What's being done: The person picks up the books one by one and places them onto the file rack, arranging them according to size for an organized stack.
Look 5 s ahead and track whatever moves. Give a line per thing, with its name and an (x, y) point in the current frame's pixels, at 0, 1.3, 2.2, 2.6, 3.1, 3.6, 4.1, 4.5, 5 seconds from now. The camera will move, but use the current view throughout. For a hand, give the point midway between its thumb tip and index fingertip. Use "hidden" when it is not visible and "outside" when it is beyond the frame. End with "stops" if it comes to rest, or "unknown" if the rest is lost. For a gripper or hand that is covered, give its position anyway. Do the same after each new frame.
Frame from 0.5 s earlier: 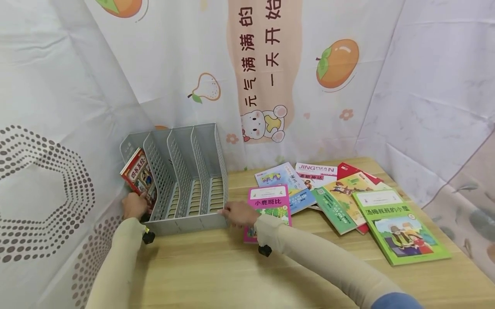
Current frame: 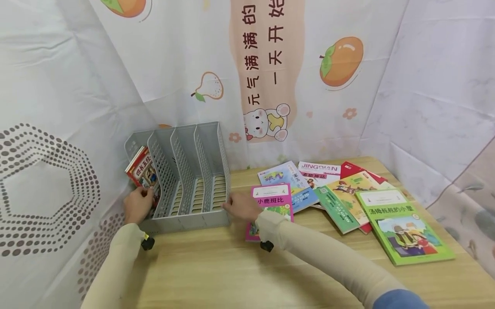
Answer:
pink book with deer cover: (271, 209) (271, 209) (271, 209) (271, 209) (271, 209) (274, 213) (275, 211) (287, 196) (282, 194)
left hand: (152, 192) (196, 188) (239, 192) (255, 200) (266, 209) (269, 211) (266, 215) (267, 216) (273, 220)
right hand: (229, 209) (255, 198) (299, 197) (306, 199) (305, 216) (294, 228) (297, 220) (310, 210) (306, 208)

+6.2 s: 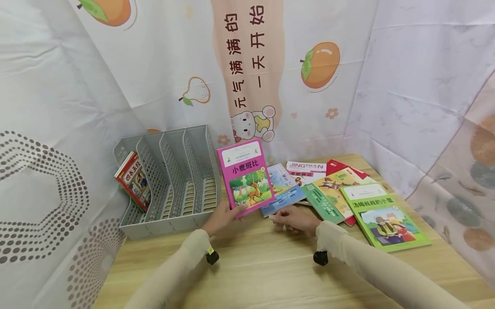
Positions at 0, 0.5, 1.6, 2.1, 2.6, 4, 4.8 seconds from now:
pink book with deer cover: (246, 177) (240, 174) (210, 165) (197, 166) (185, 166) (162, 171) (136, 177)
left hand: (252, 205) (246, 205) (223, 199) (213, 195) (204, 200) (181, 207) (160, 211)
right hand: (278, 223) (270, 222) (250, 221) (243, 219) (233, 214) (220, 214) (221, 213)

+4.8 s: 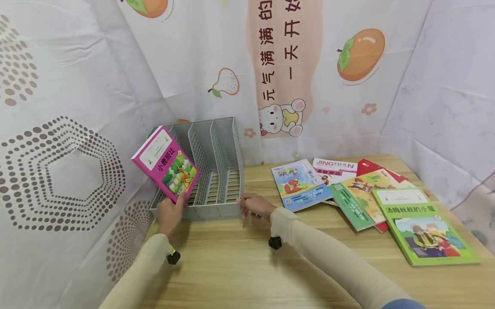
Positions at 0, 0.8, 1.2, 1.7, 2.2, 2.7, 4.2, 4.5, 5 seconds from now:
pink book with deer cover: (166, 165) (170, 163) (179, 164) (186, 169) (183, 171) (182, 165) (190, 173) stops
left hand: (186, 199) (180, 196) (184, 192) (188, 182) (185, 177) (180, 177) (229, 179) (239, 182) (258, 184)
right hand: (244, 206) (245, 206) (244, 207) (245, 207) (244, 207) (244, 207) (260, 194) (270, 193) (287, 191)

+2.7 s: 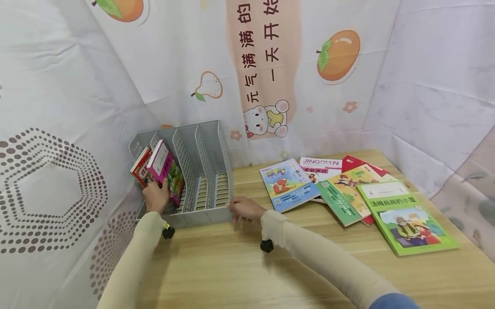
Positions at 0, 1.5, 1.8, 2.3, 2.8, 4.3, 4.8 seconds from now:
pink book with deer cover: (167, 172) (176, 179) stops
left hand: (166, 184) (216, 183) (227, 185) (246, 186) (261, 190) (282, 215) (278, 214)
right hand: (233, 210) (249, 196) (258, 195) (275, 192) (296, 187) (312, 198) (310, 200)

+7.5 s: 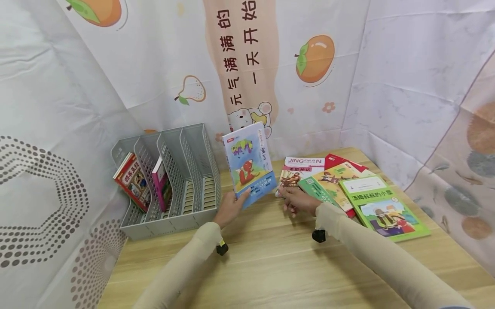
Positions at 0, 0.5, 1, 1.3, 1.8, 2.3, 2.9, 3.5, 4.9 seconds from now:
light blue book with fox cover: (250, 165) (236, 161) (223, 159) (217, 158) (211, 158) (200, 159) (188, 163) (177, 164) (149, 172)
left hand: (255, 191) (243, 187) (232, 185) (227, 184) (221, 183) (211, 186) (199, 189) (189, 190) (162, 198)
right hand: (283, 194) (277, 199) (267, 204) (264, 204) (256, 206) (248, 207) (239, 208) (229, 209) (219, 211)

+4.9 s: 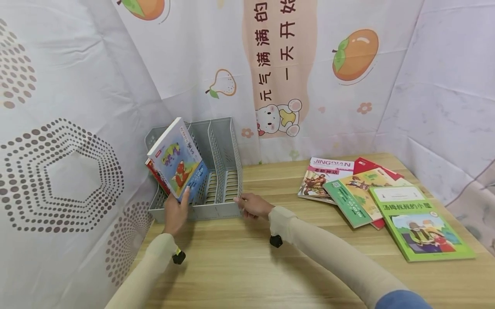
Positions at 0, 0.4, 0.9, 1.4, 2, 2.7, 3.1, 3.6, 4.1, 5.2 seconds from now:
light blue book with fox cover: (179, 161) (169, 164) (163, 164) (167, 165) (180, 166) (181, 166) (181, 164) (180, 161) (182, 165) (182, 165)
left hand: (189, 187) (177, 191) (168, 189) (176, 193) (183, 186) (183, 179) (181, 179) (196, 181) (240, 177) (287, 189)
right hand: (242, 206) (242, 206) (242, 205) (242, 205) (241, 205) (241, 205) (241, 205) (246, 201) (263, 186) (322, 179)

